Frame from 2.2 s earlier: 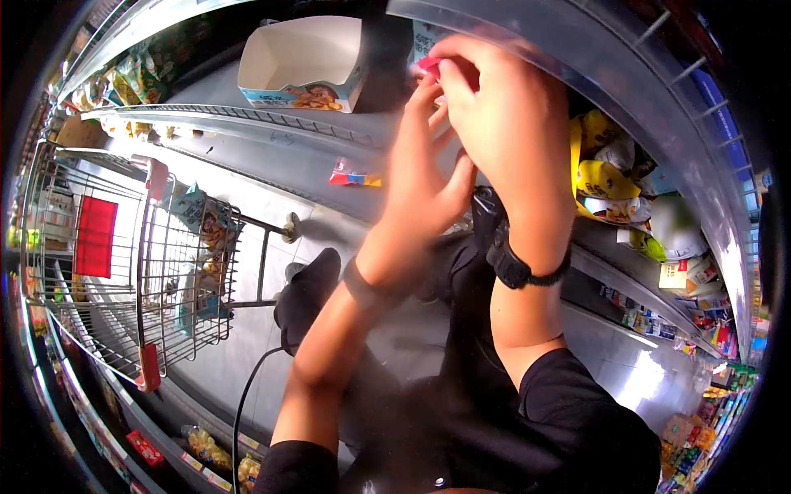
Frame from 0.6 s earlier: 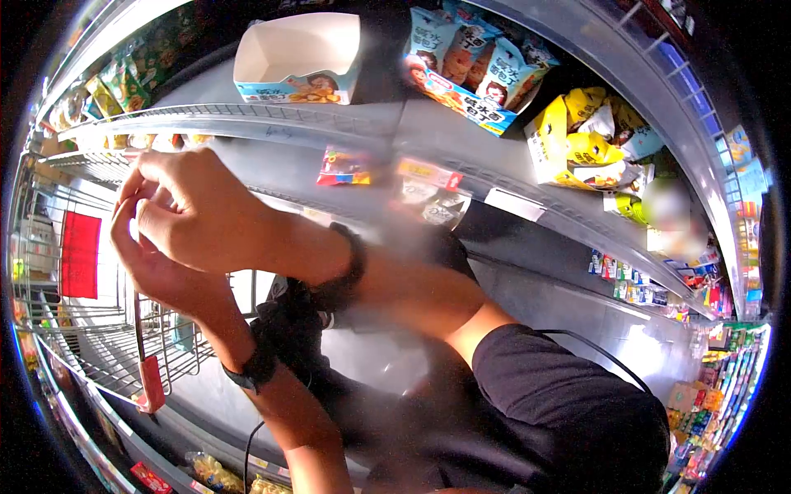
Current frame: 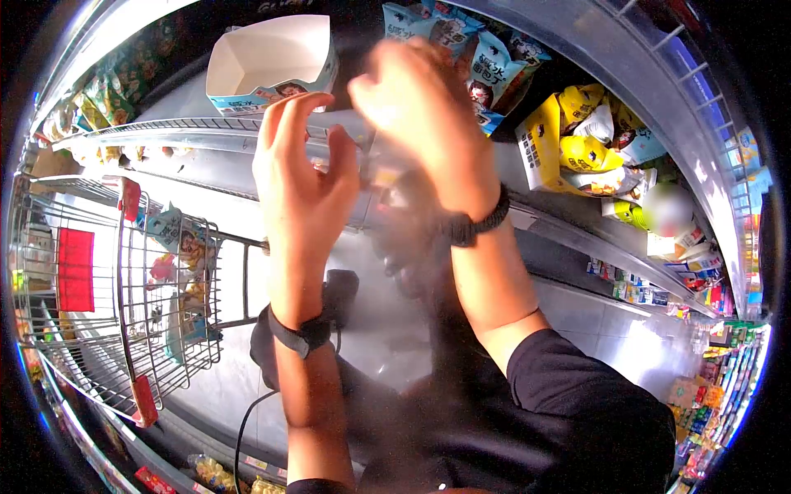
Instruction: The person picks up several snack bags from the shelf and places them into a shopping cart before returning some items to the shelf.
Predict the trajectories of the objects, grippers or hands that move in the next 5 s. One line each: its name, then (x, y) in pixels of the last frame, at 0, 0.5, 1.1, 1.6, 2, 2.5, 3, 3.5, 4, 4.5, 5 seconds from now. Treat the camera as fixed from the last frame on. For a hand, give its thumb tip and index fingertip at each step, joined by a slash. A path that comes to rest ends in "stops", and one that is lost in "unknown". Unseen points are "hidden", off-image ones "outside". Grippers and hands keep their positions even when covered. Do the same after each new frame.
light blue snack bag: (403, 25) (403, 25) (335, 65) (300, 57) (185, 123) (76, 224) (66, 269) hidden hidden hidden hidden
blue and orange snack bag: (450, 35) (450, 35) (450, 35) (450, 35) (450, 35) (450, 35) (450, 35) (450, 35) (378, 56) (368, 70) (211, 105)
left hand: (333, 132)/(328, 99) (348, 140)/(349, 118) (365, 144)/(305, 74) (373, 148)/(308, 49) (275, 167)/(183, 108) (102, 284)/(62, 252) (72, 302)/(55, 277) (91, 279)/(80, 256) (299, 158)/(280, 104) (373, 127)/(322, 62) (249, 178)/(133, 120)
right hand: (371, 80)/(388, 68) (372, 102)/(389, 101) (369, 73)/(383, 43) (352, 57)/(362, 32) (257, 113)/(258, 69) (121, 251)/(105, 196) (106, 285)/(85, 247) (127, 290)/(123, 270) (375, 35)/(387, 5) (364, 53)/(367, 46) (246, 90)/(212, 67)

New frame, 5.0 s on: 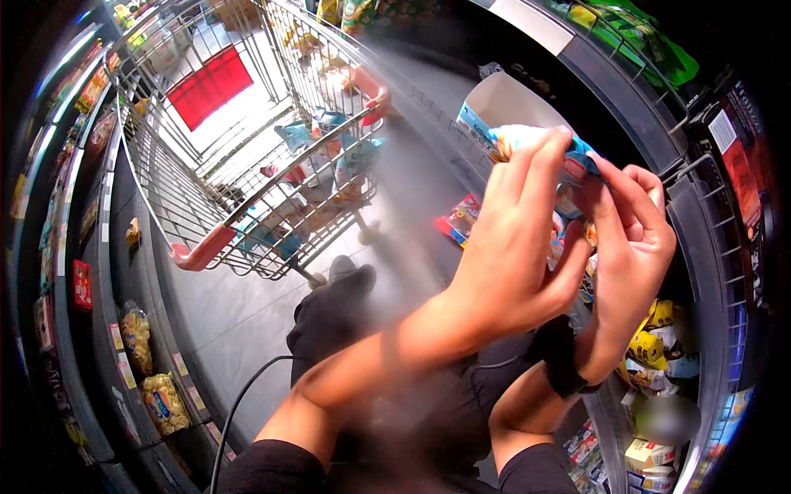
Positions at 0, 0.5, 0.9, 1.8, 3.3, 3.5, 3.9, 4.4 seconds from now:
blue and orange snack bag: (544, 151) (357, 68) (294, 96) hidden hidden hidden hidden hidden
light blue and white snack bag: (615, 260) (615, 260) (615, 260) (616, 259) (279, 73) (296, 100) (284, 175) hidden
left hand: (566, 230)/(565, 130) (409, 153)/(361, 42) (319, 109)/(278, 70) (602, 245)/(599, 225) (405, 144)/(384, 83) (340, 114)/(341, 94) (418, 128)/(419, 104) (585, 207)/(584, 199)
right hand: (595, 187)/(596, 157) (420, 132)/(421, 75) (317, 147)/(333, 97) (637, 250)/(652, 231) (356, 151)/(372, 89) (310, 149)/(323, 116) (414, 163)/(412, 140) (606, 181)/(627, 167)

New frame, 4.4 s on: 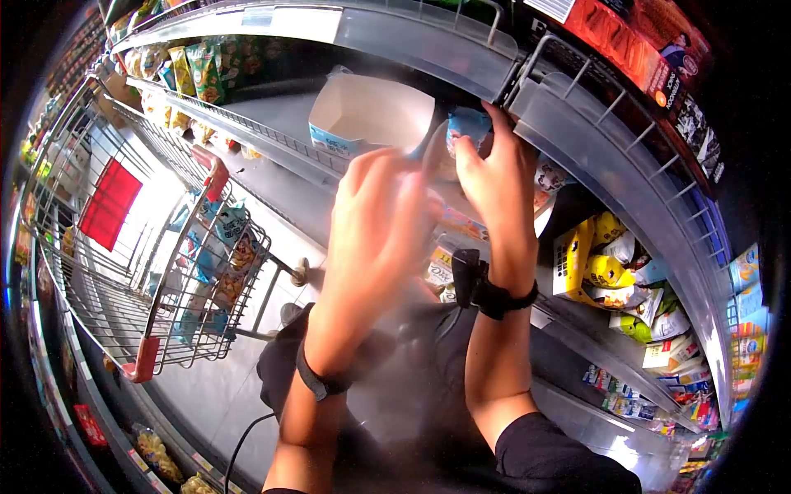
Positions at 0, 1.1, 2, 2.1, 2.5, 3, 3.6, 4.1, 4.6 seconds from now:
light blue snack bag: (466, 131) (417, 156) (103, 253) (119, 277) (133, 304) hidden hidden hidden hidden
blue and orange snack bag: (500, 166) (500, 166) (500, 166) (500, 166) (500, 166) (501, 170) (503, 176) (513, 189) (461, 176)
left hand: (413, 182)/(420, 170) (448, 236)/(423, 204) (200, 219)/(165, 201) (189, 217)/(154, 192) (198, 197)/(194, 170) (449, 186)/(446, 170) (534, 218)/(526, 200) (525, 213)/(513, 184) (476, 215)/(474, 168)
right hand: (462, 132)/(483, 104) (439, 165)/(432, 154) (198, 222)/(169, 187) (182, 218)/(171, 184) (207, 231)/(202, 210) (494, 153)/(497, 139) (539, 176)/(543, 167) (532, 194)/(537, 181) (486, 187)/(490, 167)

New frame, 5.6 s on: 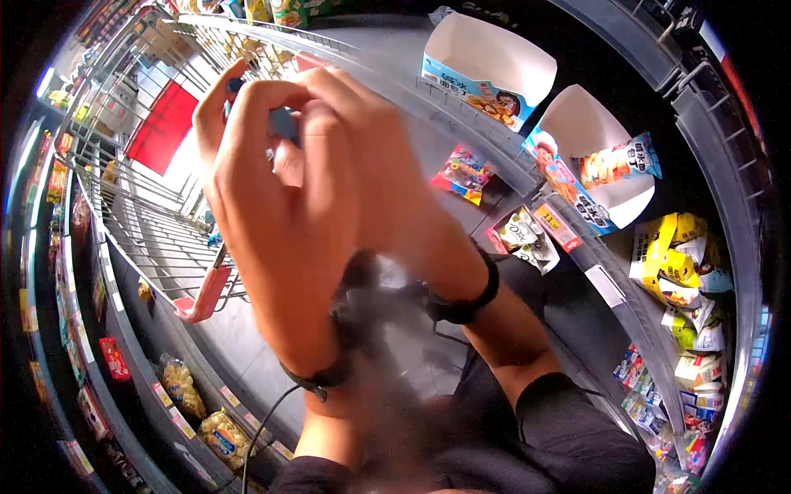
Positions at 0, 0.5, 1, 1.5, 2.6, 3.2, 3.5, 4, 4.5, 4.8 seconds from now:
blue and orange snack bag: (266, 120) (263, 144) (321, 133) hidden hidden hidden hidden hidden hidden hidden
blue and orange snack bag: (615, 163) (615, 163) (615, 163) (615, 163) (587, 130) (530, 84) (391, 80) (209, 174) hidden hidden
wire shopping cart: (167, 173) (167, 173) (167, 173) (167, 173) (167, 173) (167, 173) (167, 173) (167, 173) (167, 173) (216, 174)
left hand: (309, 107)/(295, 94) (301, 110)/(294, 112) (363, 77)/(356, 83) (592, 133)/(584, 135) (607, 153)/(601, 126) (536, 136)/(556, 91) (394, 132)/(399, 91) (196, 146)/(205, 142) (263, 153)/(263, 161) (283, 182)/(266, 181)
right hand: (279, 155)/(288, 124) (281, 169)/(290, 131) (336, 155)/(345, 103) (611, 134)/(619, 120) (619, 136)/(615, 113) (562, 103)/(558, 61) (416, 95)/(406, 50) (258, 175)/(222, 150) (312, 236)/(309, 203) (392, 295)/(394, 269)

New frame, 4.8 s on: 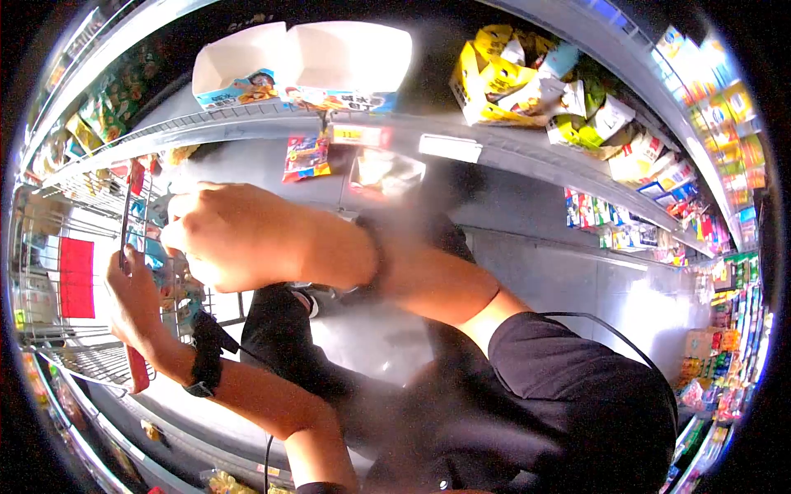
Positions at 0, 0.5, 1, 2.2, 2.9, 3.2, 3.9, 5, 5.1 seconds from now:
wire shopping cart: (109, 278) (115, 289) (144, 285) (162, 297) stops
yellow and white snack bag: hidden (530, 94) (530, 94) (554, 102) (476, 87) (251, 124) (395, 123) hidden hidden
yellow snack bag: hidden (503, 77) (503, 77) (503, 77) (503, 77) (503, 77) (503, 77) (527, 82) (527, 83)
left hand: (130, 246)/(130, 256) (147, 271)/(145, 280) (230, 303)/(219, 317) (580, 139)/(589, 100) (574, 226)/(609, 146) (426, 294)/(466, 162) (446, 214)/(471, 92) (543, 106)/(539, 64) (543, 107)/(539, 66)
right hand: (196, 264)/(192, 247) (278, 279)/(273, 270) (407, 279)/(393, 267) (587, 106)/(586, 101) (586, 127)/(587, 93) (359, 158)/(323, 105) (422, 129)/(404, 118) (552, 87)/(545, 74) (551, 86)/(546, 74)

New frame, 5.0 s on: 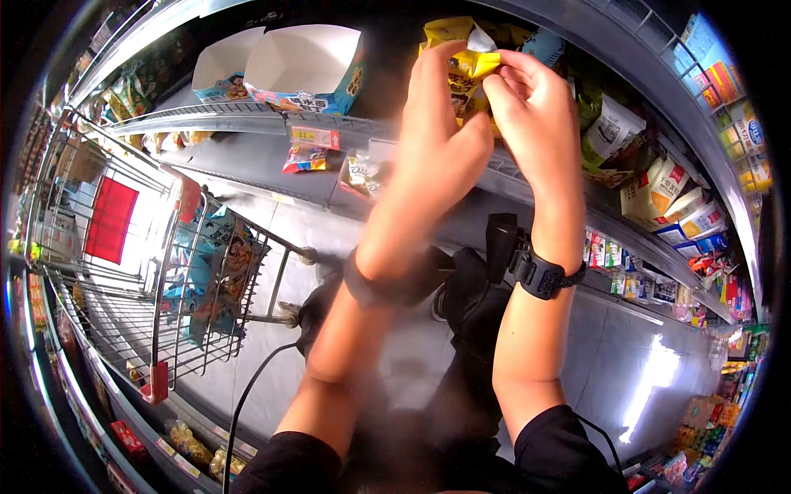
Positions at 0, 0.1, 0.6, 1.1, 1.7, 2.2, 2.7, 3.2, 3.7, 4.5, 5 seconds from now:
yellow snack bag: (470, 74) (470, 75) (491, 75) (510, 71) (485, 33) (150, 86) hidden hidden hidden hidden (132, 273)
white and yellow snack bag: (535, 104) (535, 104) (535, 104) (535, 104) (535, 104) (535, 104) (535, 104) (535, 104) (535, 104) (553, 81) (433, 40)
left hand: (473, 100)/(463, 45) (473, 101)/(463, 49) (490, 127)/(496, 66) (509, 146)/(517, 71) (499, 126)/(498, 43) (310, 123)/(253, 36) (126, 191)/(119, 169) (235, 133)/(240, 72) (535, 149)/(532, 121) (574, 142)/(557, 94) (505, 191)/(442, 73)
right hand: (484, 74)/(490, 61) (486, 74)/(493, 61) (505, 68)/(509, 59) (526, 65)/(529, 49) (475, 56)/(499, 39) (239, 105)/(248, 37) (142, 214)/(150, 194) (253, 128)/(268, 125) (581, 100)/(591, 113) (564, 91)/(568, 110) (443, 77)/(451, 102)

